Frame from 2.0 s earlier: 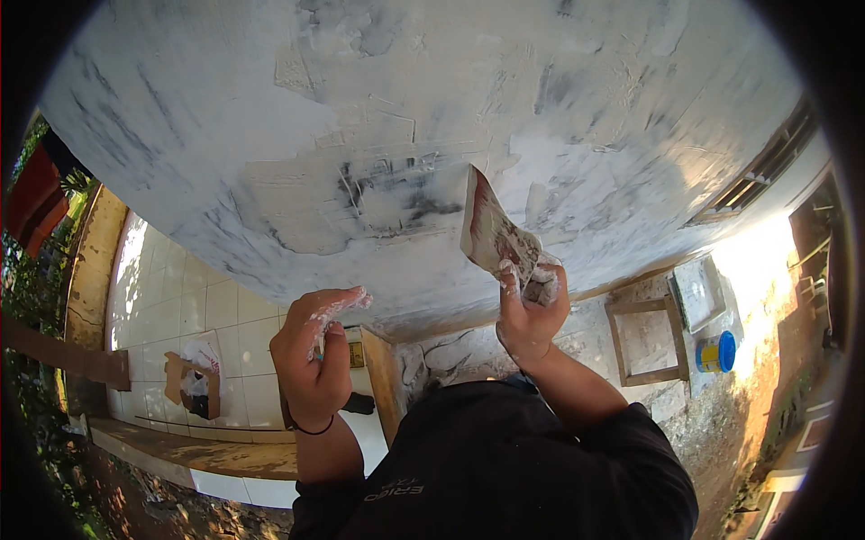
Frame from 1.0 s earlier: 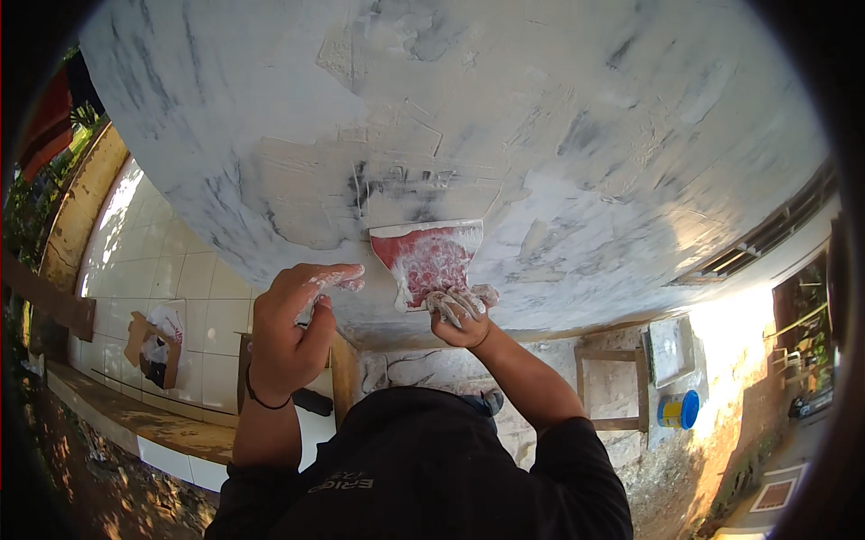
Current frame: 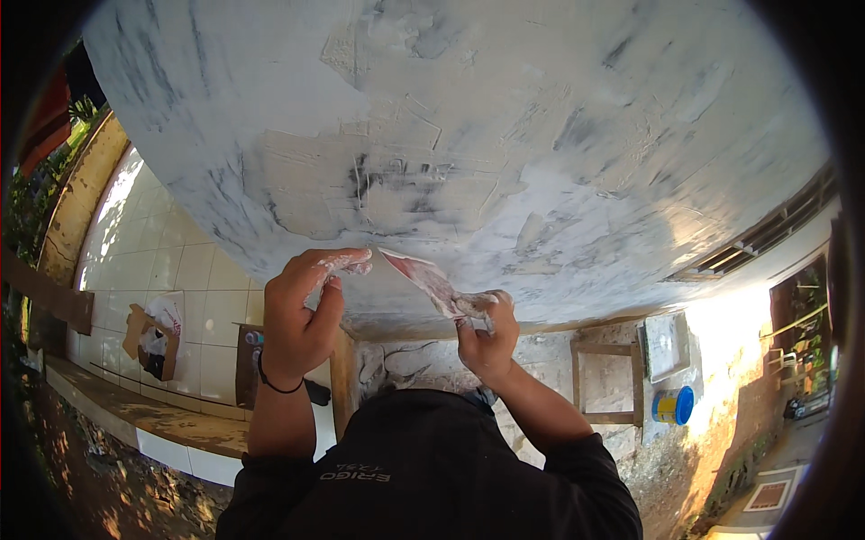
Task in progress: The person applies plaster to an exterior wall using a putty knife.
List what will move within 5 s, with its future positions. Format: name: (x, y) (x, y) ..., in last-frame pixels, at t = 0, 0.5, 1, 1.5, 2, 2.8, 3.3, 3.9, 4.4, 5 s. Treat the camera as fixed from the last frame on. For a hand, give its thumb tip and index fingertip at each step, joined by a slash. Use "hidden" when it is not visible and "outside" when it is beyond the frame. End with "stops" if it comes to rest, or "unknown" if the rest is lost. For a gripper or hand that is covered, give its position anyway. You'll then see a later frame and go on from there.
red plaster-covered putty knife: (432, 282) (472, 225) (448, 230) (577, 241) (419, 229) (395, 191) (534, 239) (557, 222) (359, 211) (555, 256)
left hand: (331, 286)/(361, 258) (325, 295)/(352, 267) (348, 286)/(382, 261) (321, 274)/(344, 254) (308, 264)/(335, 236) (292, 283)/(316, 256) (267, 266)/(292, 247) (273, 259)/(297, 236) (252, 259)/(271, 232) (247, 257)/(266, 232)
right hand: (464, 312)/(468, 301) (491, 244)/(503, 239) (473, 254)/(484, 239) (584, 271)/(596, 258) (444, 250)/(456, 239) (425, 221)/(441, 213) (554, 266)/(559, 247) (574, 240)/(581, 238) (386, 241)/(402, 235) (572, 273)/(578, 259)

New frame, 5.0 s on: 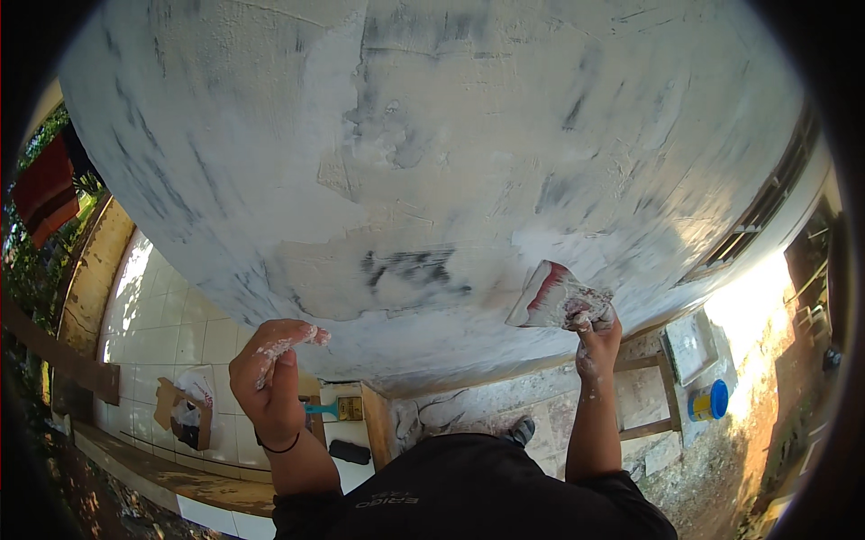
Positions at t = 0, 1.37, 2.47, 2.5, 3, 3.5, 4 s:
red plaster-covered putty knife: (558, 300) (410, 284) (488, 318) (480, 323) (428, 289) (409, 360) (476, 267)
left hand: (288, 352)/(301, 332) (254, 429)/(266, 401) (321, 380)/(335, 358) (321, 381)/(334, 358) (314, 404)/(333, 390) (327, 406)/(347, 393) (325, 397)/(347, 384)
right hand: (576, 313)/(581, 298) (386, 329)/(398, 319) (519, 329)/(529, 326) (516, 338)/(526, 335) (449, 320)/(451, 323) (452, 376)/(447, 370) (497, 278)/(506, 280)

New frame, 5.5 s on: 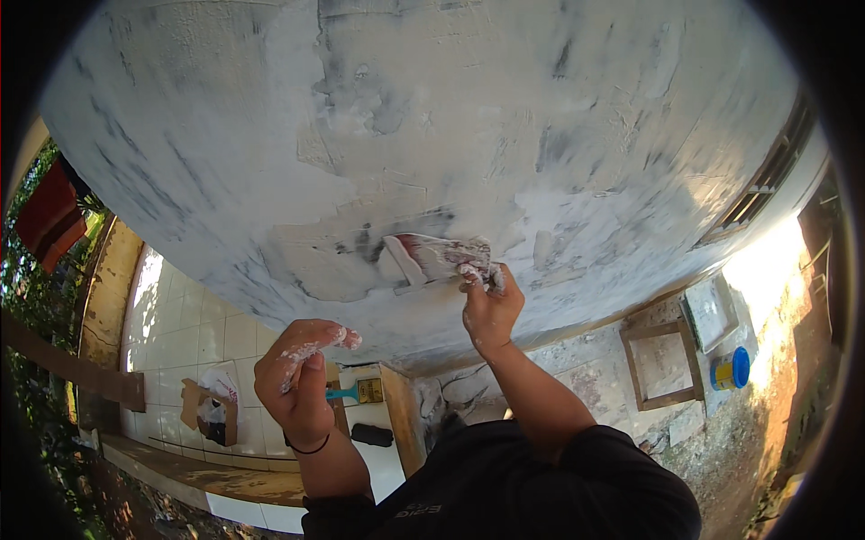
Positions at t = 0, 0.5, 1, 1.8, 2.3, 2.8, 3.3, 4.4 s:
red plaster-covered putty knife: (435, 258) (460, 289) (638, 266) (728, 358) (723, 341) (694, 338) (697, 335) (699, 331)
left hand: (317, 357)/(329, 334) (332, 317)/(347, 297) (421, 353)/(435, 326) (706, 299)/(709, 301) (728, 294)/(733, 299) (720, 309)/(721, 309) (716, 304)/(715, 304) (722, 311)/(722, 310)
right hand: (469, 271)/(472, 271) (490, 296)/(489, 286) (651, 287)/(651, 287) (733, 371)/(732, 370) (727, 347)/(727, 347) (694, 350)/(694, 344) (701, 344)/(701, 338) (703, 339)/(703, 336)

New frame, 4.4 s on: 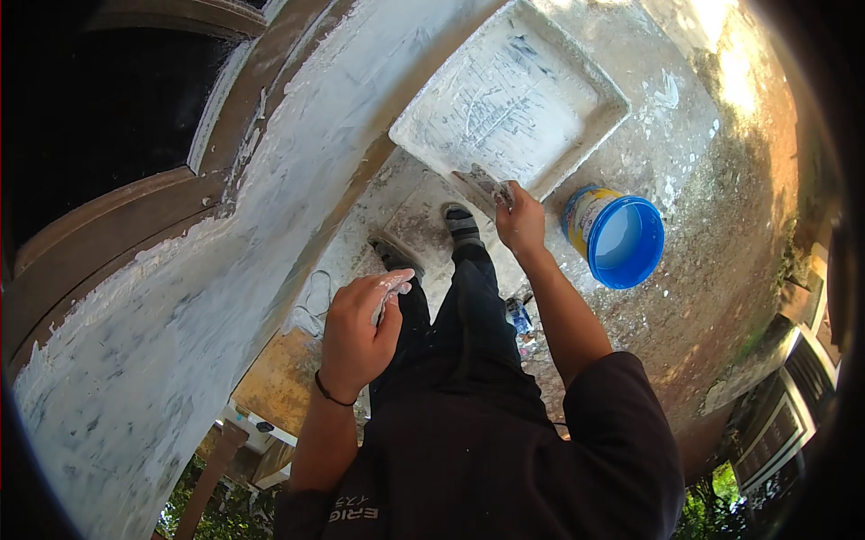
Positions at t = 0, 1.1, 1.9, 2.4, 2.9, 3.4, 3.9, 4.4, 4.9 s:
red plaster-covered putty knife: (484, 188) (422, 218) (293, 402) (191, 524) hidden hidden hidden hidden hidden
left hand: (389, 298)/(405, 274) (360, 338)/(367, 310) (253, 486)/(246, 479) (218, 538)/(211, 539) outside unknown
right hand: (501, 203)/(504, 191) (467, 216)/(440, 189) (302, 405)/(291, 395) (186, 537)/(175, 526) unknown

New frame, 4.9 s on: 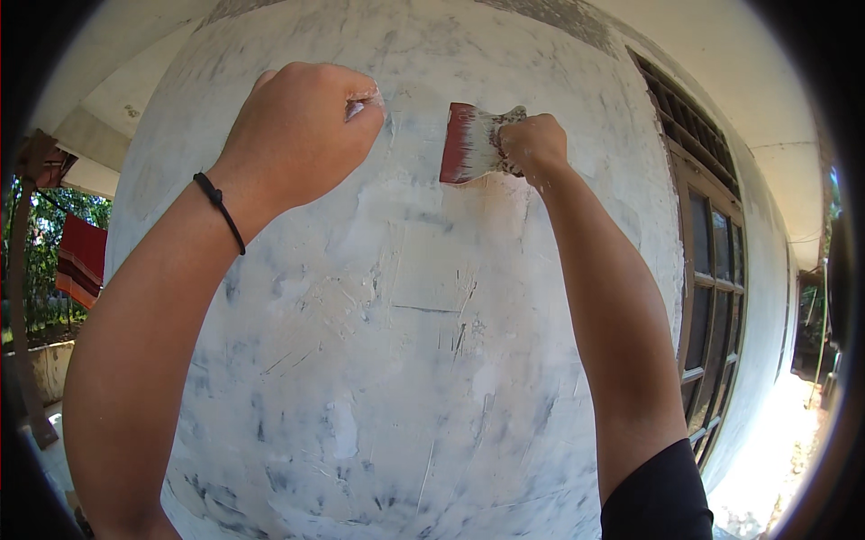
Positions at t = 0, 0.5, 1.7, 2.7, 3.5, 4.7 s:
red plaster-covered putty knife: (480, 143) (553, 115) (545, 151) (401, 198) (442, 135) (572, 164)
left hand: (361, 105)/(356, 118) (308, 137)/(314, 137) (321, 106)/(350, 88) (288, 94)/(313, 75) (237, 133)/(262, 127) (302, 130)/(320, 126)
right hand: (505, 136)/(512, 145) (563, 103)/(569, 105) (572, 136)/(563, 129) (422, 184)/(429, 192) (466, 164)/(464, 164) (591, 152)/(596, 162)

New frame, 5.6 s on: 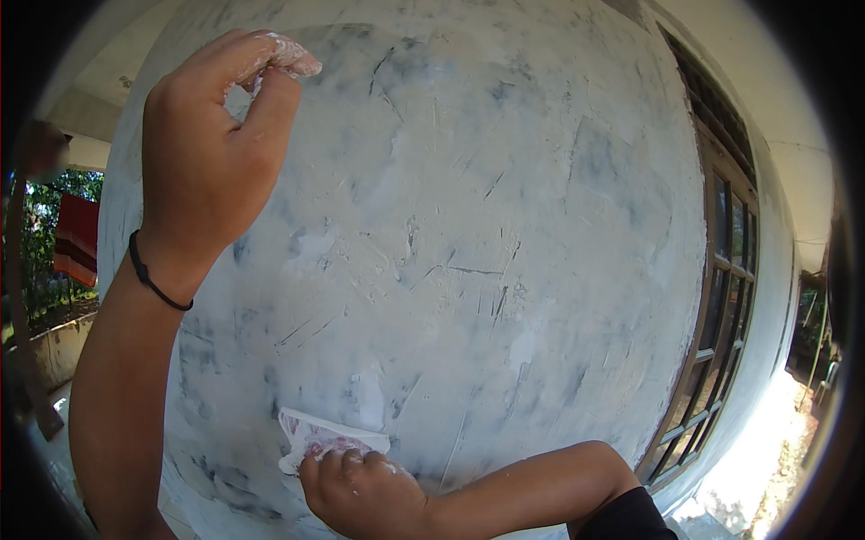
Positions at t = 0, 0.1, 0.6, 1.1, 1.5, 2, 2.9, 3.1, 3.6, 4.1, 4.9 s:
red plaster-covered putty knife: (328, 441) (285, 443) (444, 242) (340, 289) (298, 445) (350, 373) (286, 314) (263, 269) (321, 330) (433, 496) outside
left hand: (261, 77)/(297, 68) (245, 77)/(279, 67) (240, 93)/(258, 90) (180, 146)/(195, 141) (133, 221)/(146, 214) (142, 229)/(155, 222) (125, 256)/(139, 247) (111, 253)/(125, 244) (118, 242)/(123, 212) (182, 348)/(200, 317) outside
right hand: (329, 473)/(336, 470) (321, 469)/(323, 454) (473, 221)/(485, 229) (334, 345)/(335, 349) (308, 486)/(310, 475) (367, 427)/(368, 409) (275, 260)/(274, 265) (275, 226)/(266, 223) (345, 393)/(331, 371) (464, 533)/(453, 517) outside

